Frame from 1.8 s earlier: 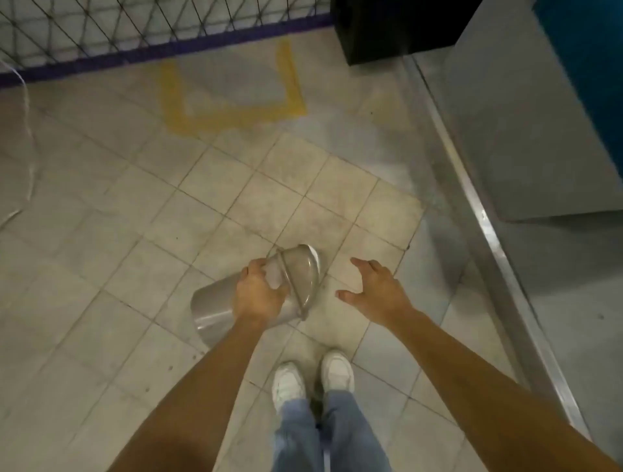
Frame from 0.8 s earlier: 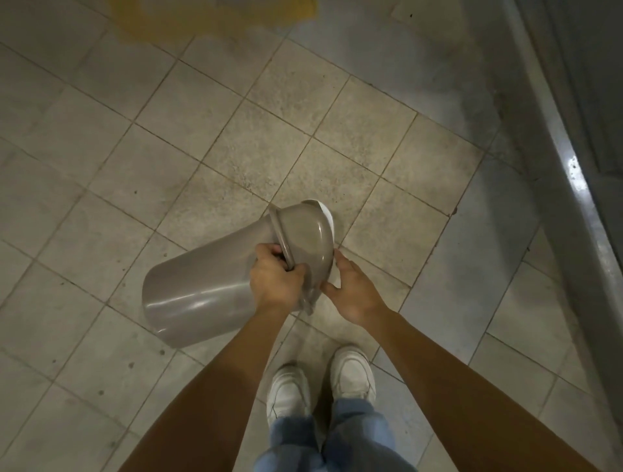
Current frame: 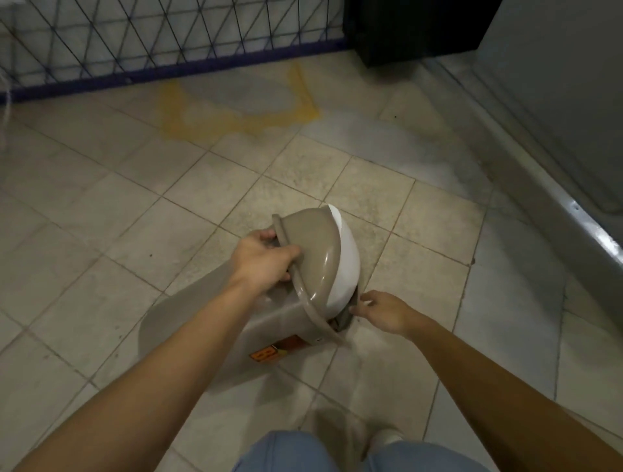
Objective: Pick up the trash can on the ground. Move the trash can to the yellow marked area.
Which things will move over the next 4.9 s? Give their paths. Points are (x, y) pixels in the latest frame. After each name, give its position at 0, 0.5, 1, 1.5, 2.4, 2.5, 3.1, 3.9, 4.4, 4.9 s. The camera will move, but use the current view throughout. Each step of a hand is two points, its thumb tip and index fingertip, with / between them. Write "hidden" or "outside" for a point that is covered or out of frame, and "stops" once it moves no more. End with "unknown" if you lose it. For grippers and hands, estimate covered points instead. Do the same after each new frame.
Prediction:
beige trash can with white swing lid: (265, 302) (285, 283) (293, 256) (290, 246) (282, 258) (281, 257) (271, 220) (261, 136) (239, 106) (224, 65)
left hand: (299, 245)/(284, 228) (284, 228)/(267, 209) (238, 230)/(243, 222) (220, 248)/(229, 237) (243, 265)/(205, 215) (269, 295)/(209, 213) (262, 274)/(197, 182) (255, 182)/(200, 124) (234, 143)/(180, 91) (218, 108)/(173, 55)
right hand: (347, 306)/(358, 296) (349, 305)/(350, 306) (353, 266)/(365, 268) (339, 268)/(358, 262) (313, 317)/(357, 205) (313, 314)/(358, 203) (298, 273)/(337, 176) (292, 173)/(310, 110) (271, 140)/(286, 87) (257, 105)/(273, 59)

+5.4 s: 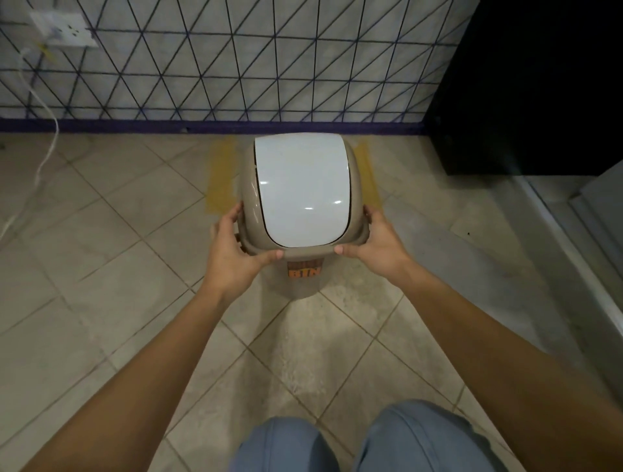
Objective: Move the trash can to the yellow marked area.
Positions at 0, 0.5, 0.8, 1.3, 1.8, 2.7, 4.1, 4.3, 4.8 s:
beige trash can with white swing lid: (303, 212) (303, 182) (298, 162) (295, 141) (294, 122) (300, 87) (297, 72) stops
left hand: (285, 254)/(240, 200) (280, 214)/(239, 189) (275, 193)/(239, 171) (274, 167)/(241, 144) (275, 146)/(250, 113) (286, 108)/(258, 86) (281, 88)/(261, 65) (279, 89)/(259, 67) (279, 89)/(257, 71)
right hand: (331, 250)/(358, 206) (329, 213)/(357, 177) (323, 193)/(352, 161) (322, 170)/(347, 140) (316, 151)/(343, 104) (324, 115)/(340, 68) (318, 94)/(336, 65) stops

